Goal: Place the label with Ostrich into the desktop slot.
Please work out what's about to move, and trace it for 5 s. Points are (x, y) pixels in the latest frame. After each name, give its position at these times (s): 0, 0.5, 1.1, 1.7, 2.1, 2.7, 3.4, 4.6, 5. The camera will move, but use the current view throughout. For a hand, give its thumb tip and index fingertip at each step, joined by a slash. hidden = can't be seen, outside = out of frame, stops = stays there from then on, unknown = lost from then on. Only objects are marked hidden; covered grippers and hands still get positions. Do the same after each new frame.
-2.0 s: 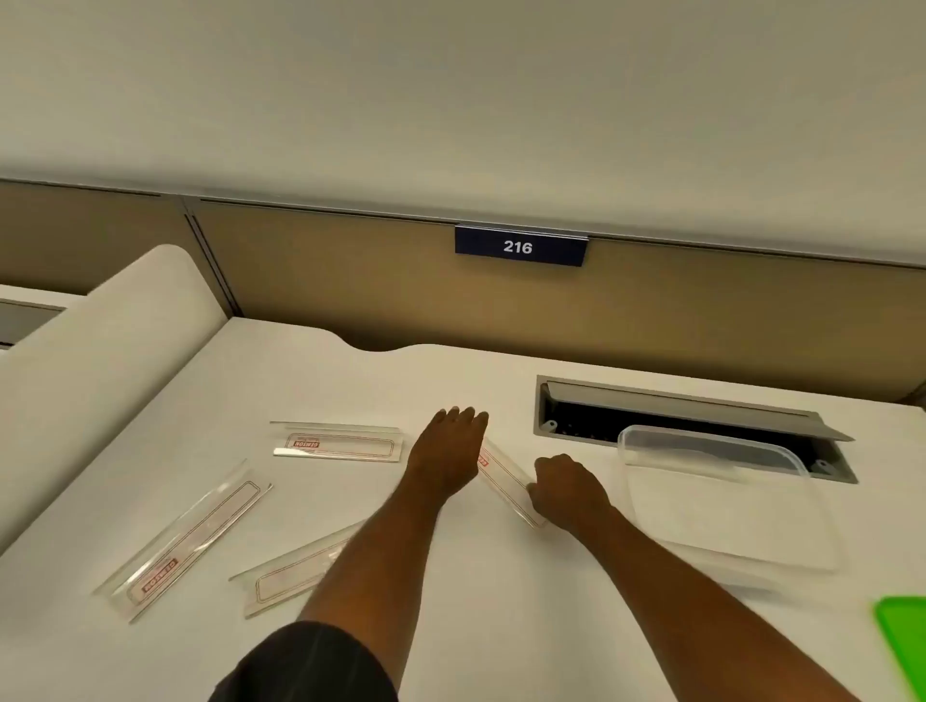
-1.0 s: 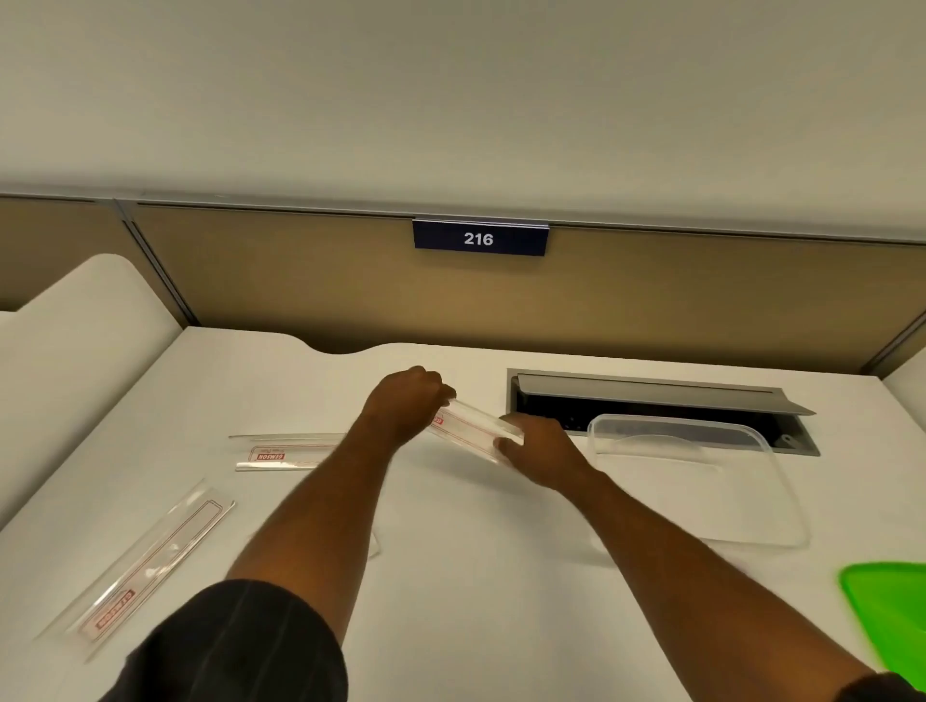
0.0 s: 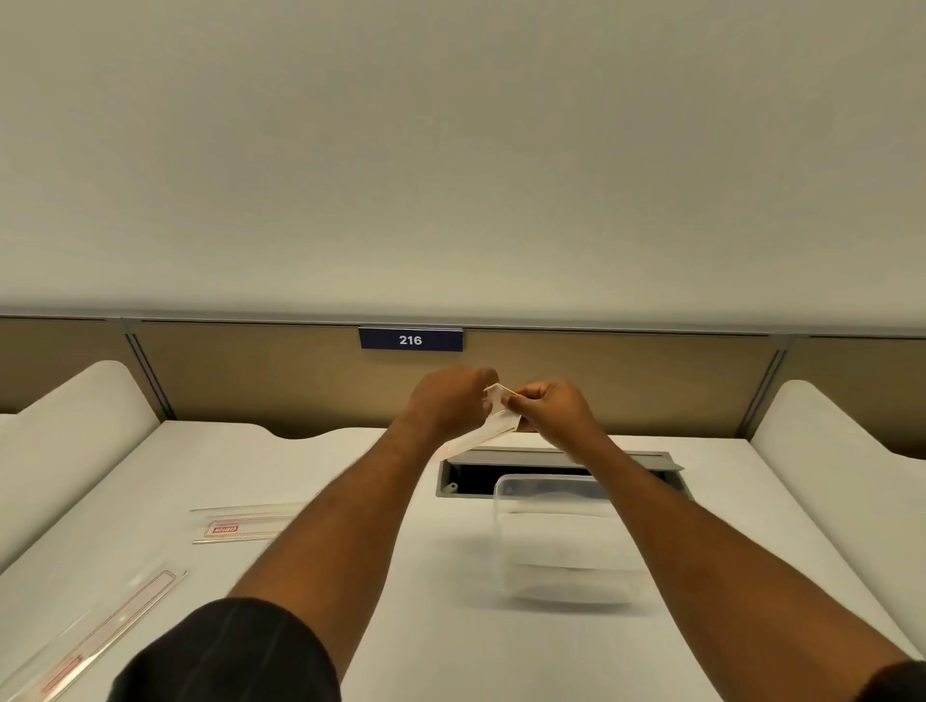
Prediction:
clear label holder marked Ostrich: (480, 427) (507, 401) (524, 376) (565, 420) (578, 486) (571, 511) (567, 524) (553, 534) (553, 534)
left hand: (491, 395)/(490, 390) (487, 354)/(497, 357) (464, 347)/(473, 336) (485, 400)/(500, 390) (526, 480)/(521, 459) (520, 500)/(519, 489) (515, 507)/(516, 496) (506, 464)/(490, 428) (424, 489)/(398, 440)
right hand: (500, 397)/(499, 403) (557, 377)/(551, 400) (575, 400)/(564, 399) (618, 417)/(619, 416) (625, 482)/(634, 485) (615, 510)/(615, 491) (617, 510)/(615, 503) (547, 455)/(561, 446) (466, 470)/(477, 434)

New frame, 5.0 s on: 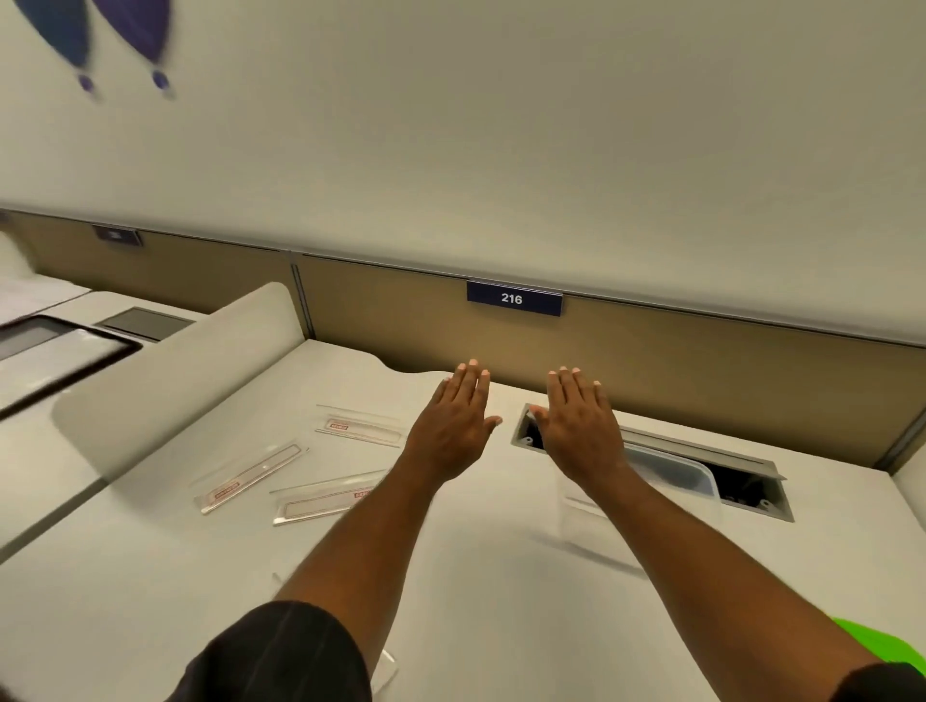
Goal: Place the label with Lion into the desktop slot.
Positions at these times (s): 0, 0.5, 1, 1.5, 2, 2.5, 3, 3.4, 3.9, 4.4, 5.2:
clear label holder marked Lion: (330, 498) (330, 498) (330, 498) (348, 477) (423, 392) (480, 373) (557, 393) (613, 440) (651, 465) (643, 483) (630, 515)
left hand: (496, 414)/(482, 369) (358, 433)/(360, 427) (341, 473)/(341, 472) (352, 456)/(361, 454) (418, 378)/(419, 373) (427, 331)/(450, 341) (519, 368)/(518, 368) (577, 422)/(564, 415) (610, 452)/(599, 448) (603, 464)/(598, 455) (588, 491)/(588, 481)
right hand: (537, 408)/(554, 381) (407, 417)/(424, 391) (392, 439)/(403, 425) (416, 438)/(425, 426) (459, 411)/(455, 429) (520, 397)/(504, 408) (599, 415)/(588, 411) (658, 461)/(647, 449) (696, 484)/(692, 474) (685, 496)/(683, 479) (674, 531)/(671, 505)

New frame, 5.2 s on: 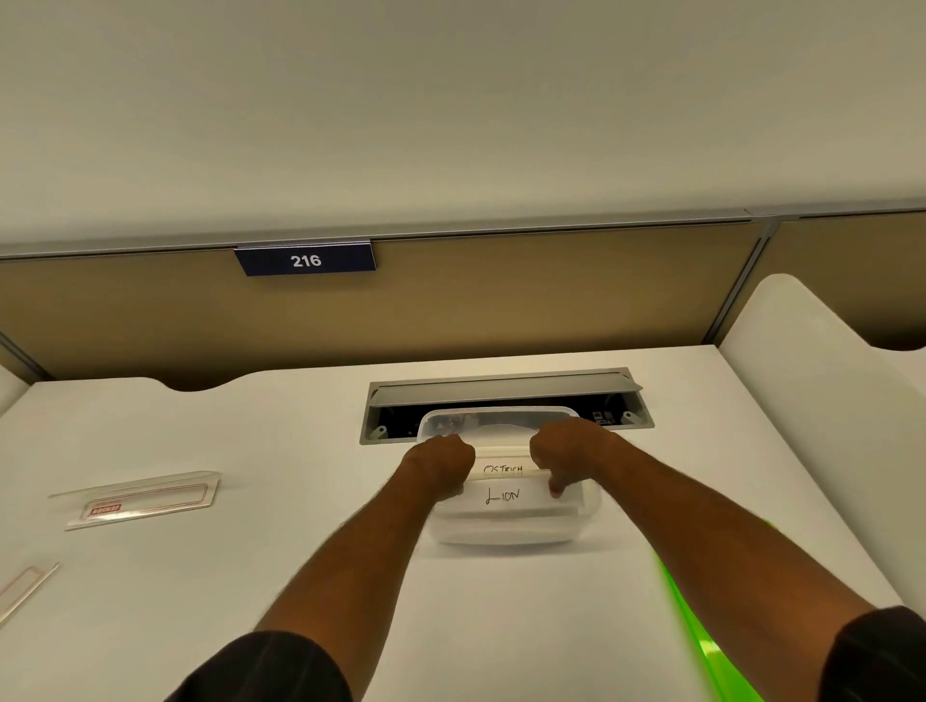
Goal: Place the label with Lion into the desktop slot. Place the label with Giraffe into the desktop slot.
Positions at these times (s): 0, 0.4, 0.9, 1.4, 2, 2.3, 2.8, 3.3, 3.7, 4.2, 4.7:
clear label holder marked Giraffe: outside outside outside outside outside outside outside outside (250, 618) (322, 546) (385, 502)
left hand: (455, 482)/(453, 467) (456, 493)/(456, 471) (474, 449)/(470, 421) (332, 465)/(320, 410) outside/(132, 670) outside outside outside outside/(151, 645) (220, 632)/(229, 555) (309, 543)/(306, 515)
right hand: (552, 494)/(544, 462) (552, 506)/(543, 471) (497, 441)/(509, 420) (386, 453)/(395, 411) (169, 657)/(195, 588) outside/(158, 679) outside outside (224, 697)/(188, 635) (325, 596)/(316, 538) (403, 524)/(400, 501)

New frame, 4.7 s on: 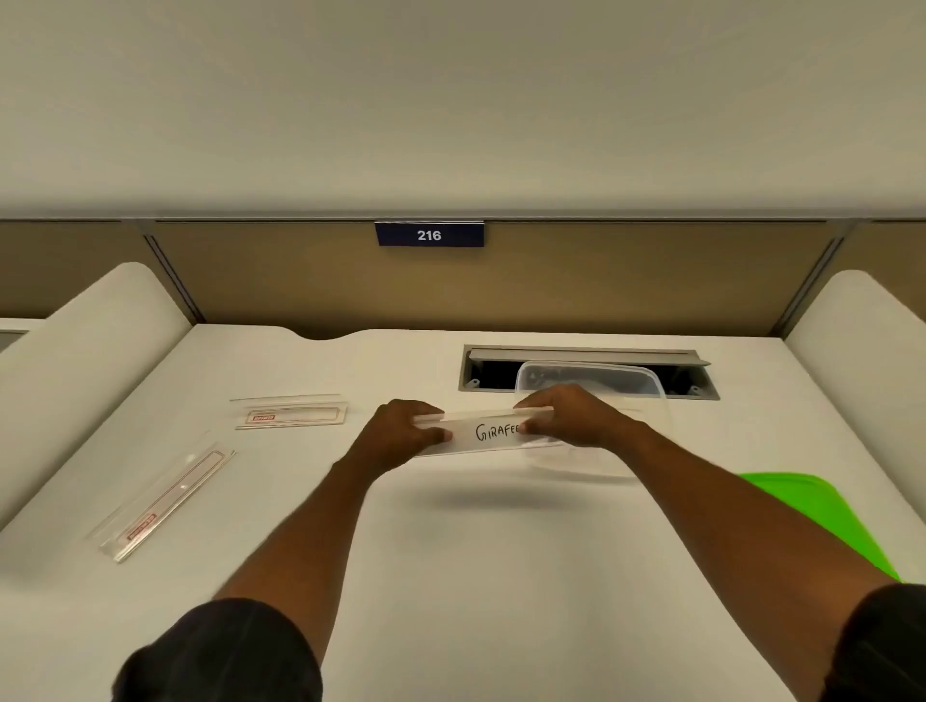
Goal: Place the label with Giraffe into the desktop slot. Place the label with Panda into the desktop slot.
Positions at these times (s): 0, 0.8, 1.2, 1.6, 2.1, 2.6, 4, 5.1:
clear label holder marked Giraffe: (485, 431) (605, 386) (597, 384) (593, 394) (591, 399) (590, 413) (579, 414) (579, 414)
left hand: (449, 434)/(442, 418) (565, 374)/(558, 366) (559, 379)/(553, 369) (556, 390)/(547, 378) (557, 391)/(549, 380) (553, 400)/(547, 392) (343, 370)/(330, 347) (307, 397)/(312, 399)
right hand: (519, 428)/(514, 415) (651, 381)/(638, 381) (637, 379)/(626, 377) (628, 386)/(619, 385) (624, 393)/(618, 386) (621, 401)/(619, 398) (387, 375)/(394, 363) (330, 399)/(339, 391)

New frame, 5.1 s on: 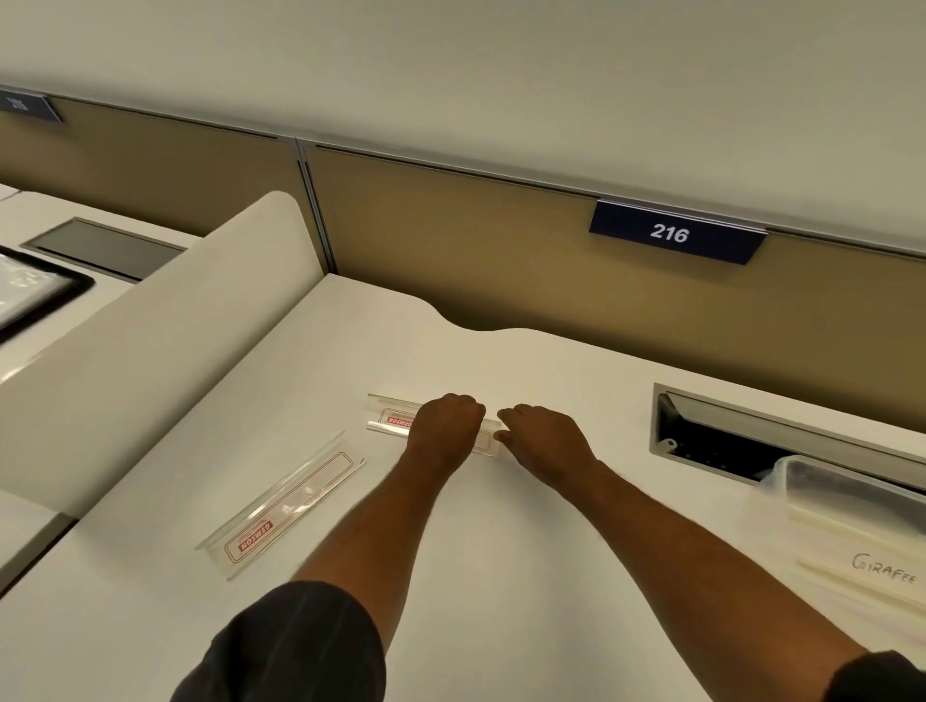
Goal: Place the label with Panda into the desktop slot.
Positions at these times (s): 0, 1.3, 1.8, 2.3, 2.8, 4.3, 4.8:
clear label holder marked Panda: (431, 426) (568, 342) (682, 357) (849, 442) outside (879, 604) (870, 614)
left hand: (465, 419)/(469, 421) (521, 330)/(522, 324) (617, 331)/(606, 326) (792, 418)/(771, 414) (885, 495)/(844, 489) (805, 565)/(805, 535) (802, 561)/(800, 541)
right hand: (496, 431)/(504, 418) (653, 397)/(617, 405) (789, 404)/(772, 398) outside outside outside outside

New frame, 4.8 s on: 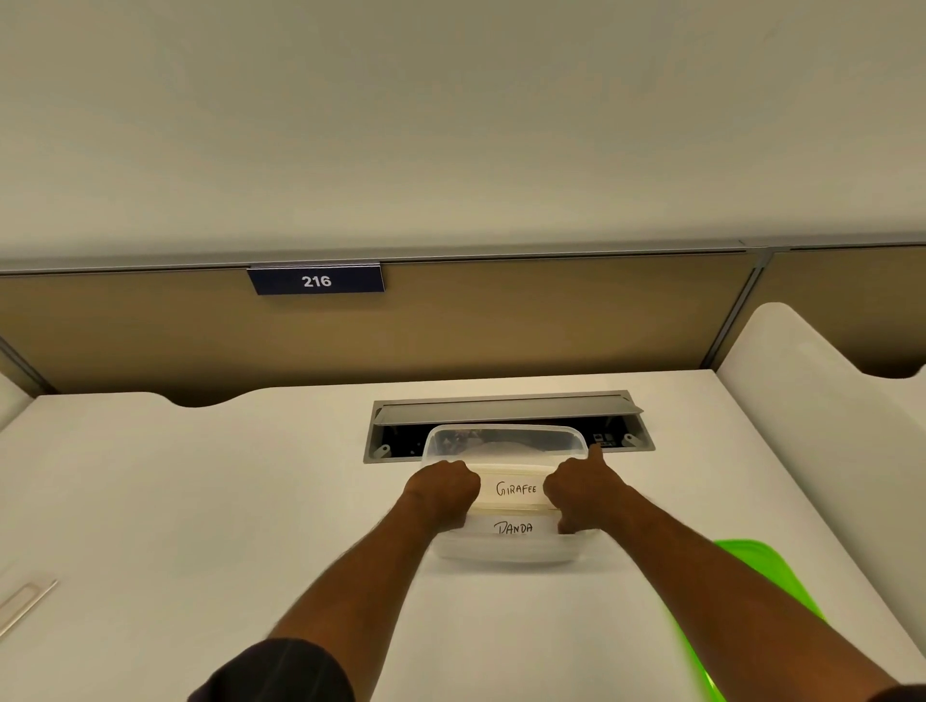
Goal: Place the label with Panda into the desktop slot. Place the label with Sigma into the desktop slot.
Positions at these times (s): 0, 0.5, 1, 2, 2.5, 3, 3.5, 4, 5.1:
clear label holder marked Sigma: (25, 604) (25, 604) (25, 604) (25, 604) (24, 621) (56, 547) (77, 481) (167, 461) (432, 449)
left hand: (452, 507)/(456, 491) (484, 489)/(475, 474) (334, 481)/(339, 464) outside outside outside outside/(16, 513) (20, 473)/(34, 464) (345, 472)/(345, 442)
right hand: (560, 524)/(559, 491) (512, 488)/(534, 466) (400, 473)/(408, 468) (0, 618)/(25, 598) (1, 608)/(22, 594) (45, 553)/(61, 563) (37, 526)/(54, 524) (158, 493)/(163, 470) (465, 459)/(455, 432)

